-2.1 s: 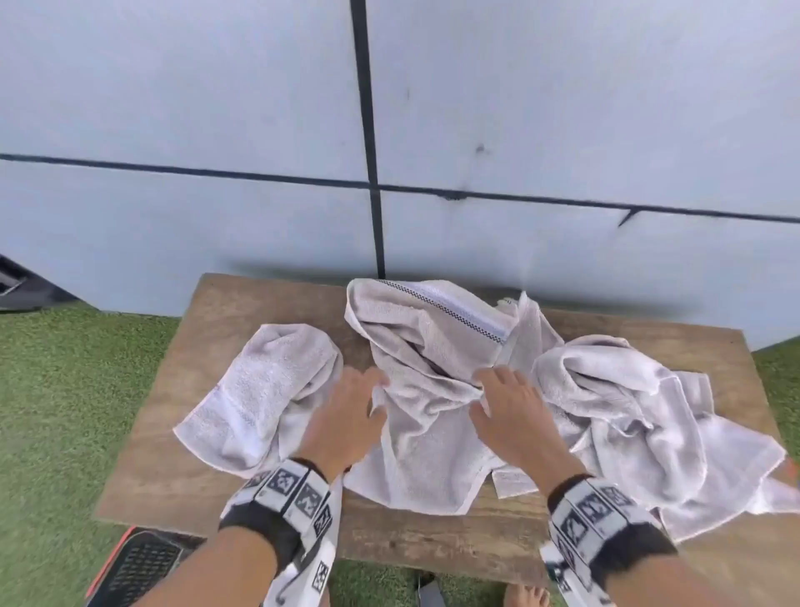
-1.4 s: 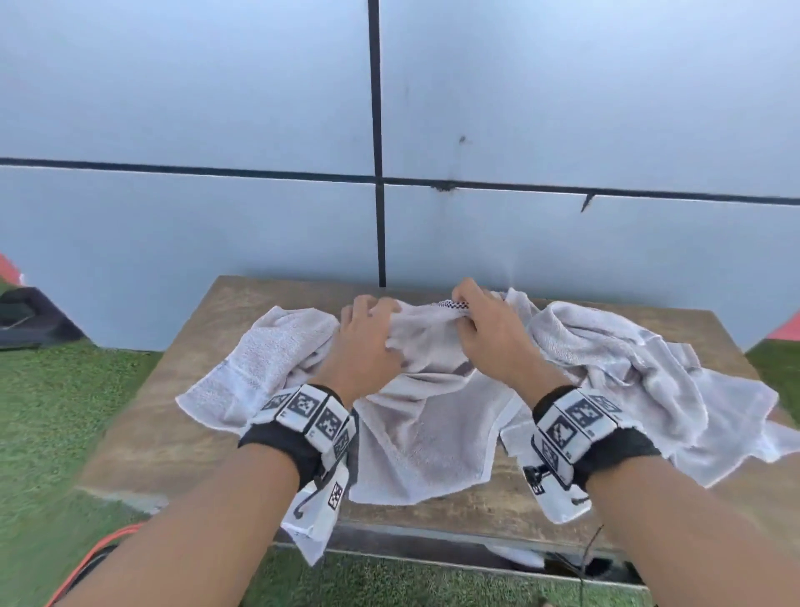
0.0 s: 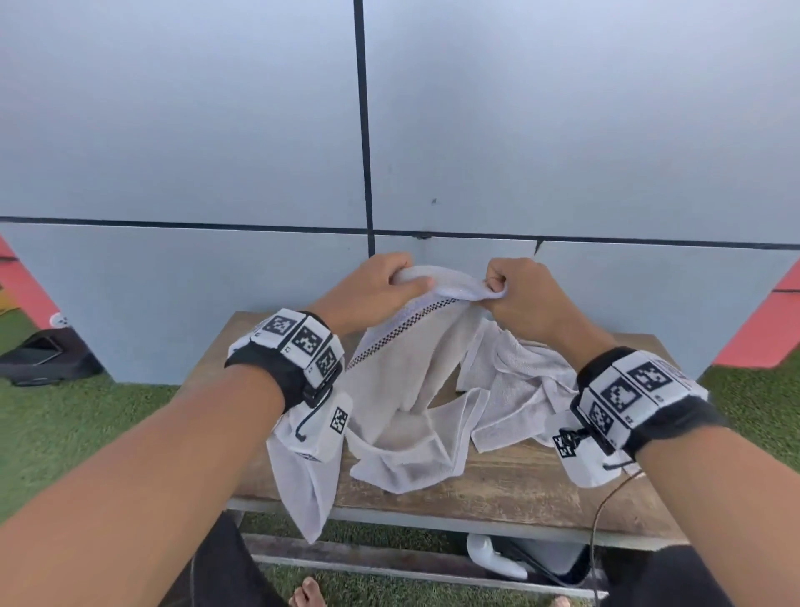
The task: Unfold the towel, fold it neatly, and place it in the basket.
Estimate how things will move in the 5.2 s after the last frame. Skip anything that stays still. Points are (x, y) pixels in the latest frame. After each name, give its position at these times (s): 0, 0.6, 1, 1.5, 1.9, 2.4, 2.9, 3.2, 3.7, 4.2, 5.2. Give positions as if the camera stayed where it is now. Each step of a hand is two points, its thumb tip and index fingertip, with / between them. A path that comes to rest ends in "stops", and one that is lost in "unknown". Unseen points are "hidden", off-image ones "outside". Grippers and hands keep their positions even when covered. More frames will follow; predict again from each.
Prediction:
light grey towel with checkered stripe: (410, 375) (407, 397) (415, 441) (404, 281) (407, 273) (405, 265) (399, 283) (398, 302) (416, 445) (403, 418) (406, 404)
left hand: (432, 281)/(405, 290) (379, 346)/(346, 352) (394, 453)/(375, 468) (378, 254)/(376, 263) (347, 235)/(340, 243) (348, 225)/(343, 237) (329, 265)/(326, 278) (307, 285)/(302, 307) (305, 428)/(318, 441) (317, 346)/(315, 359) (347, 340)/(340, 340)
right hand: (492, 302)/(503, 295) (456, 327)/(470, 334) (443, 440)/(436, 448) (433, 272)/(426, 273) (463, 241)/(462, 245) (482, 237)/(474, 239) (471, 270)/(475, 276) (488, 292)/(495, 309) (539, 424)/(528, 437) (489, 342)/(497, 352) (456, 336)/(451, 334)

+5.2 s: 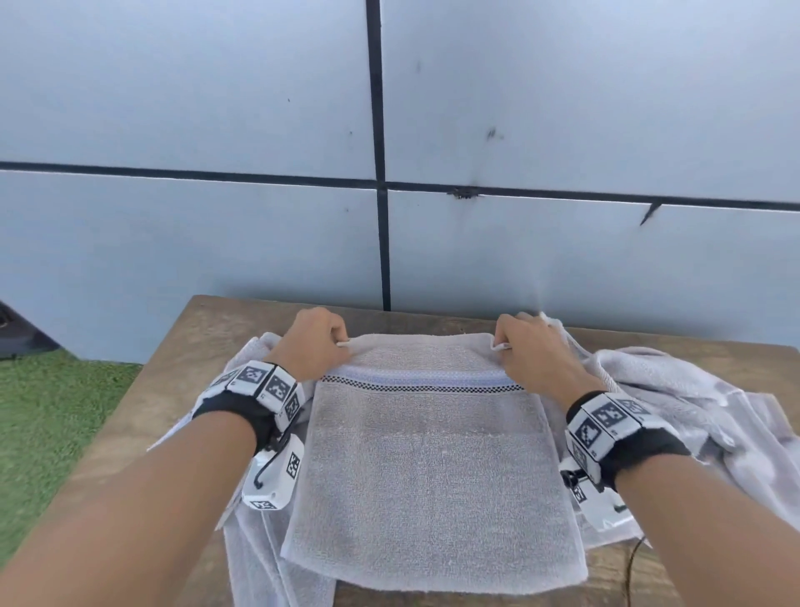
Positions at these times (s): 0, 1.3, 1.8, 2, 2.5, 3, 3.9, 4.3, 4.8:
light grey towel with checkered stripe: (434, 457) (427, 525) (427, 524) (442, 553) (493, 376) (488, 483) (452, 504) (450, 497) (456, 363)
left hand: (346, 352)/(336, 354) (283, 524)/(289, 516) (283, 523)/(289, 512) (280, 498)/(285, 501) (261, 210)/(268, 184) (312, 491)/(303, 486) (328, 445)/(316, 459) (330, 446)/(321, 445) (287, 363)/(278, 356)
right hand: (509, 351)/(502, 350) (559, 556)/(544, 536) (558, 552)/(549, 528) (587, 512)/(583, 512) (789, 185)/(758, 187) (703, 515)/(722, 531) (559, 427)/(552, 433) (555, 420)/(550, 421) (624, 342)/(626, 324)

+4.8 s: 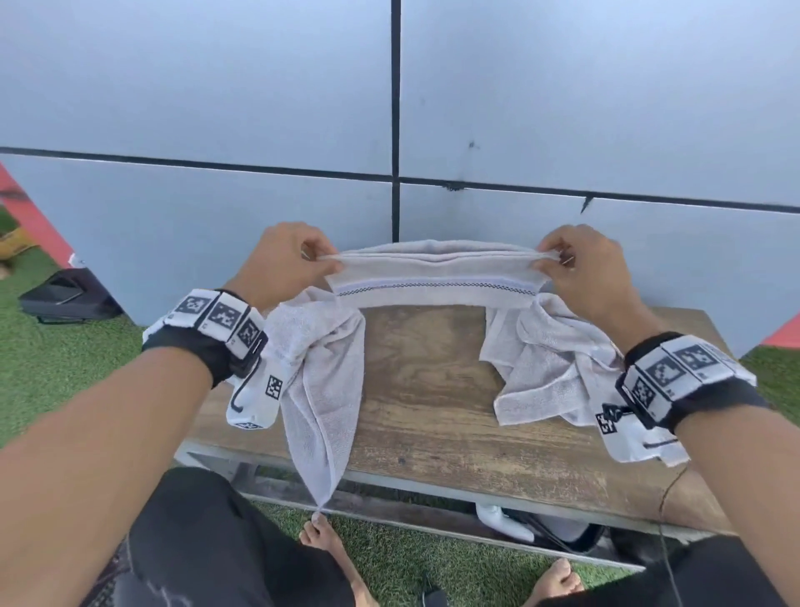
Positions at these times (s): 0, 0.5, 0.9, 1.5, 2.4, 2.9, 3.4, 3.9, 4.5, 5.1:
light grey towel with checkered stripe: (438, 273) (437, 410) (437, 413) (436, 411) (431, 408) (432, 409) (425, 412) (425, 413) (454, 397) (452, 397)
left hand: (338, 269)/(333, 265) (350, 416)/(322, 426) (345, 432)/(329, 443) (380, 396)/(379, 384) (412, 392)/(405, 359) (380, 391)/(374, 359) (346, 389)/(329, 364) (365, 395)/(349, 401) (429, 382)/(429, 351) (410, 419)/(418, 385)
right hand: (538, 264)/(540, 254) (532, 432)/(556, 457) (533, 438)/(551, 450) (501, 403)/(505, 382) (447, 400)/(469, 363) (471, 404)/(496, 367) (486, 410)/(507, 376) (439, 401)/(447, 373) (464, 400)/(471, 364) (472, 427)/(465, 388)

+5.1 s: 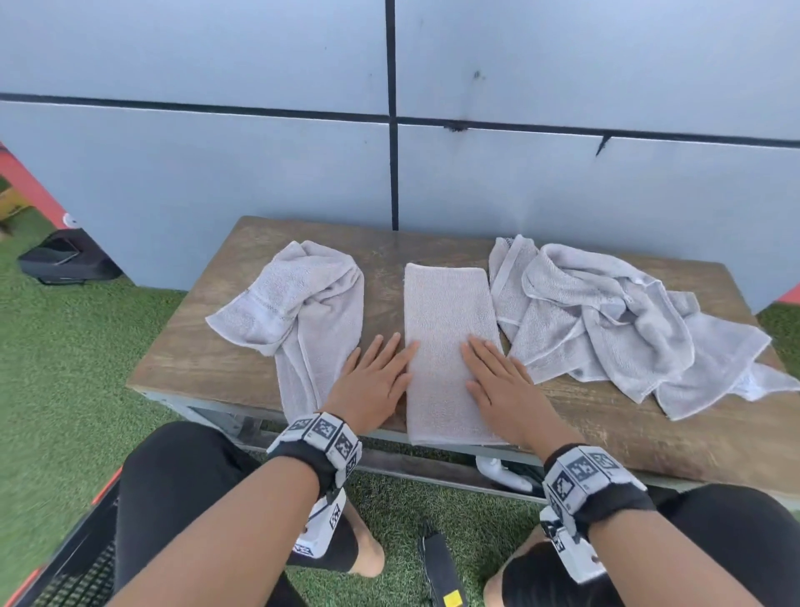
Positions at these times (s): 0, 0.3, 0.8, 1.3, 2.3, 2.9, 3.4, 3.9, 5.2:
light grey towel with checkered stripe: (450, 350) (455, 353) (443, 349) (440, 371) (435, 367) (433, 367) (394, 361) (395, 363) (403, 362)
left hand: (407, 373)/(416, 339) (401, 420)/(441, 365) (419, 384)/(414, 395) (414, 373)/(411, 384) (403, 338)/(392, 361) (402, 348)/(384, 332) (443, 378)/(421, 346) (449, 375)/(445, 347) (441, 364)/(440, 331)
right hand: (471, 380)/(464, 341) (525, 395)/(485, 354) (484, 389)/(469, 368) (469, 378)/(486, 403) (466, 350)/(480, 377) (456, 335)/(470, 318) (475, 360)/(461, 371) (467, 377)/(461, 393) (482, 369)/(464, 345)

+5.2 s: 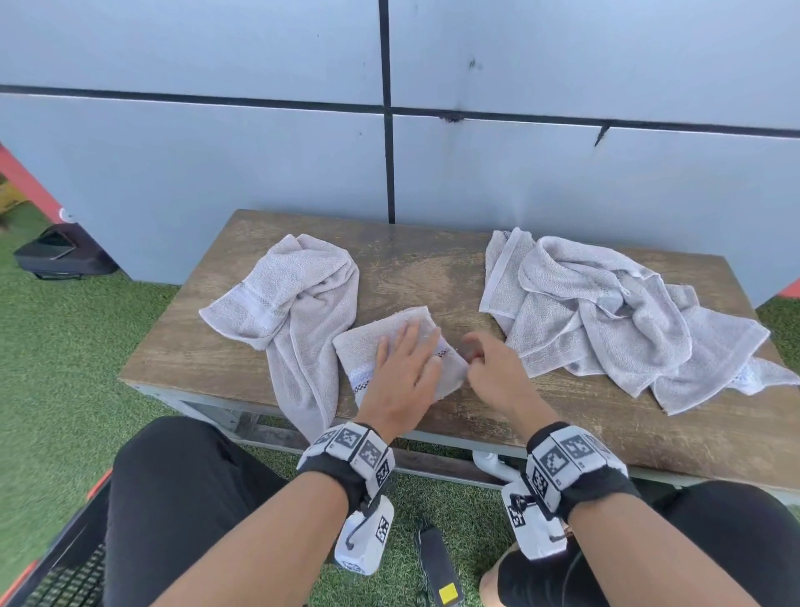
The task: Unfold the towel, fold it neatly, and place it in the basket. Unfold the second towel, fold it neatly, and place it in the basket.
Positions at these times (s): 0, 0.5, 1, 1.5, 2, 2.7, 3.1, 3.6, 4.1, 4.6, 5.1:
light grey towel with checkered stripe: (398, 357) (393, 365) (397, 367) (426, 376) (349, 337) (25, 589) (159, 595) (150, 599) (162, 596) (162, 596) hidden
left hand: (435, 358)/(435, 325) (387, 357)/(369, 322) (376, 355)/(346, 325) (400, 362)/(382, 358) (296, 323)/(293, 314) outside outside outside (29, 550)/(42, 541) (81, 346)/(96, 355) (291, 370)/(293, 356)
right hand: (477, 363)/(459, 339) (401, 359)/(395, 325) (414, 362)/(417, 327) (432, 388)/(446, 348) (386, 343)/(378, 318) outside (134, 556)/(120, 561) (147, 557)/(135, 548) outside (82, 315)/(90, 320) (316, 374)/(322, 371)

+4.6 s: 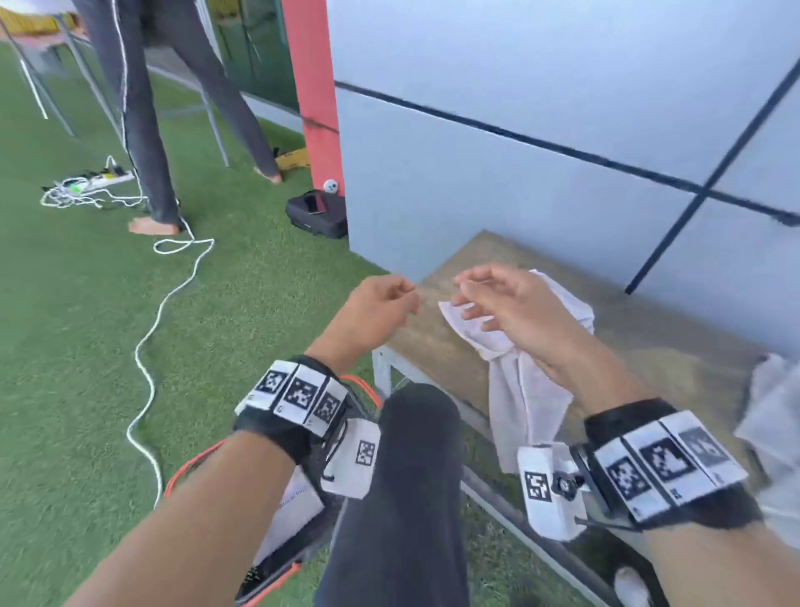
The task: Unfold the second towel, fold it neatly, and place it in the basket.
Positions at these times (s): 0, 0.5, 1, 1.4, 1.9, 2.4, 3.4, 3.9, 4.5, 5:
light grey towel with checkered stripe: (525, 363) (530, 344) (565, 363) (614, 393) (664, 446) (671, 427) (618, 450) (622, 463) (750, 250) (729, 263)
left hand: (417, 300)/(418, 311) (529, 396)/(527, 382) (519, 394)/(536, 364) (578, 393)/(575, 407) (755, 475)/(754, 422) (775, 361)/(755, 384) (622, 413)/(611, 420) (634, 421)/(620, 408) (782, 189)/(756, 201) (716, 180)/(716, 189)
right hand: (462, 284)/(456, 288) (562, 415)/(561, 413) (675, 435)/(672, 435) (752, 477)/(758, 464) (771, 472)/(754, 480) outside (767, 473)/(733, 461) (711, 455)/(707, 471) outside outside

